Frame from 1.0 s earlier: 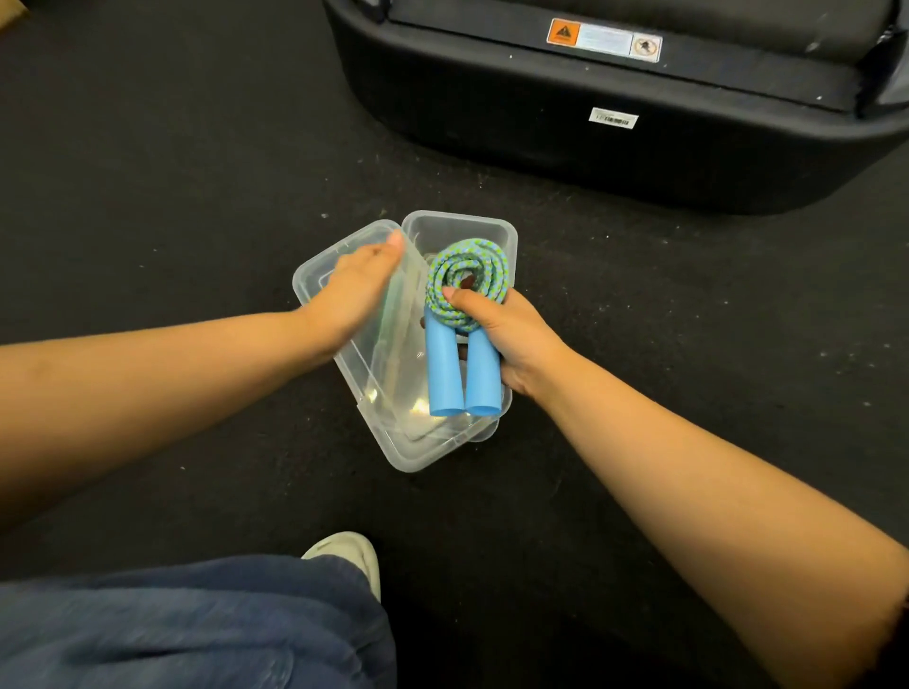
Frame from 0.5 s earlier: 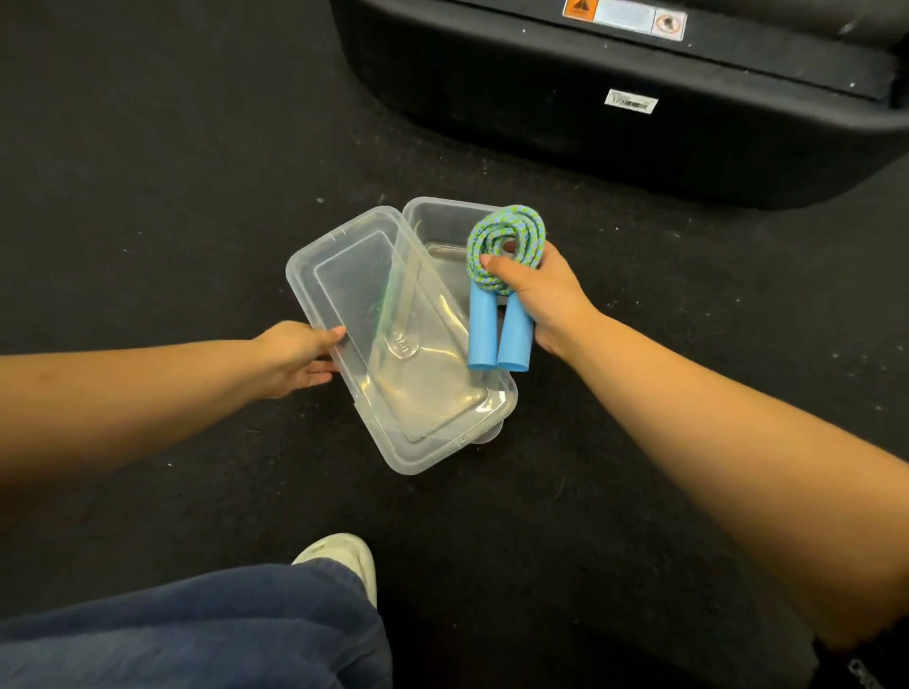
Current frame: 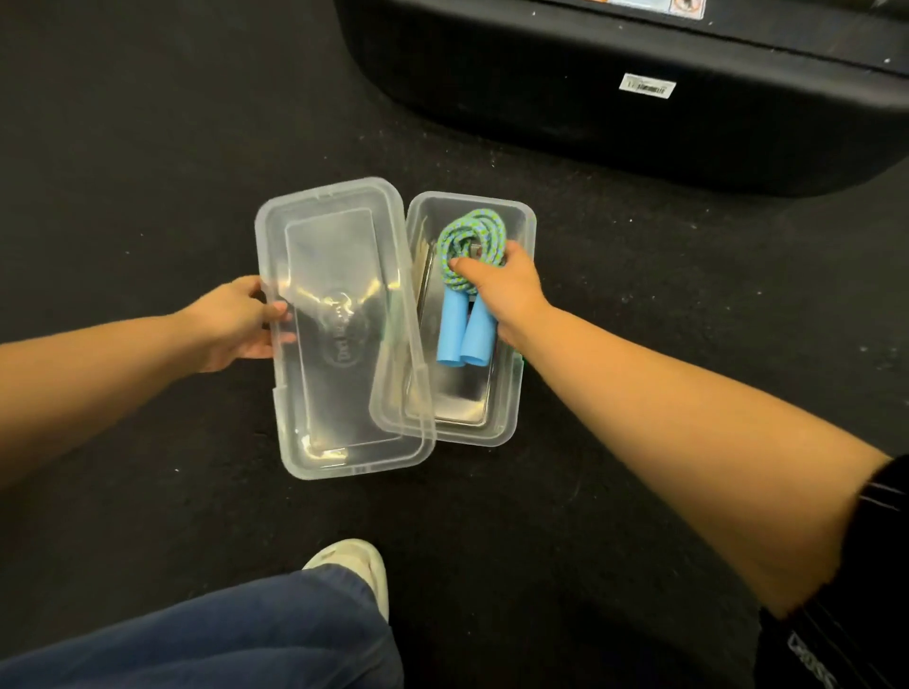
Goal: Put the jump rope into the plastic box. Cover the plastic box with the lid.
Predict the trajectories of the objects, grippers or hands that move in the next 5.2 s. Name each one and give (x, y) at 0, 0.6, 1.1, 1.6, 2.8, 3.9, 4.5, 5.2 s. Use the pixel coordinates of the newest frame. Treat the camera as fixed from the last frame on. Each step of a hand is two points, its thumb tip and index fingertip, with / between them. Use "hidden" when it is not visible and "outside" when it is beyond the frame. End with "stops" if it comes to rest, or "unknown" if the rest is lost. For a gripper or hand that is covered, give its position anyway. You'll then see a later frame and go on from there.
green jump rope with blue handles: (470, 286) (445, 323) (454, 322) (457, 329) (510, 318) (650, 325) (642, 322) (642, 322)
clear plastic lid: (342, 327) (338, 338) (357, 323) (410, 315) (518, 304) (674, 306) stops
clear plastic box with green latches: (457, 320) (457, 320) (457, 320) (461, 319) (523, 310) (681, 313) (685, 314) (677, 312)
left hand: (284, 305)/(296, 291) (285, 304)/(303, 287) (305, 289)/(321, 276) (366, 273)/(380, 265) (471, 280)/(475, 281) (620, 271)/(623, 276) (629, 284)/(641, 278) (628, 277)/(611, 269)
right hand: (446, 265)/(468, 255) (436, 303)/(464, 296) (434, 292)/(484, 283) (525, 278)/(544, 262) (568, 291)/(570, 292) (754, 299)/(743, 308) (745, 292)/(745, 298) (740, 290)/(744, 302)

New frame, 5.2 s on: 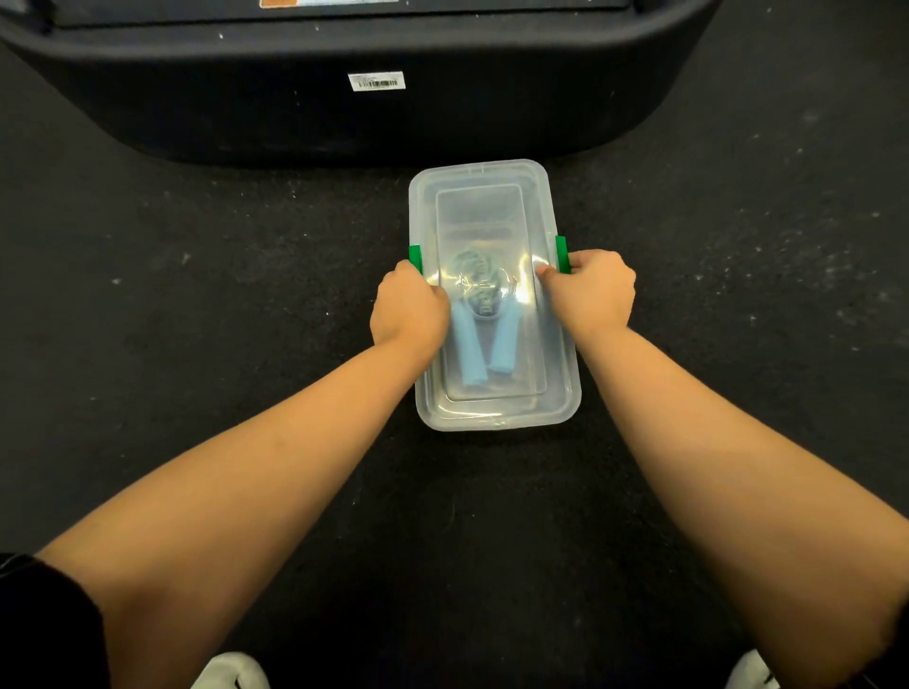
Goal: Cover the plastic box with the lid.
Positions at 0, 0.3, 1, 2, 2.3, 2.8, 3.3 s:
left hand: (427, 281)/(416, 276) (417, 284)/(410, 280) (432, 280)/(425, 260) (435, 288)/(397, 250) (460, 289)/(419, 244) (481, 269)/(457, 218) (481, 268)/(458, 215)
right hand: (539, 263)/(551, 272) (540, 254)/(548, 265) (542, 257)/(551, 258) (541, 276)/(572, 247) (505, 284)/(553, 237) (496, 272)/(515, 224) (494, 268)/(512, 220)

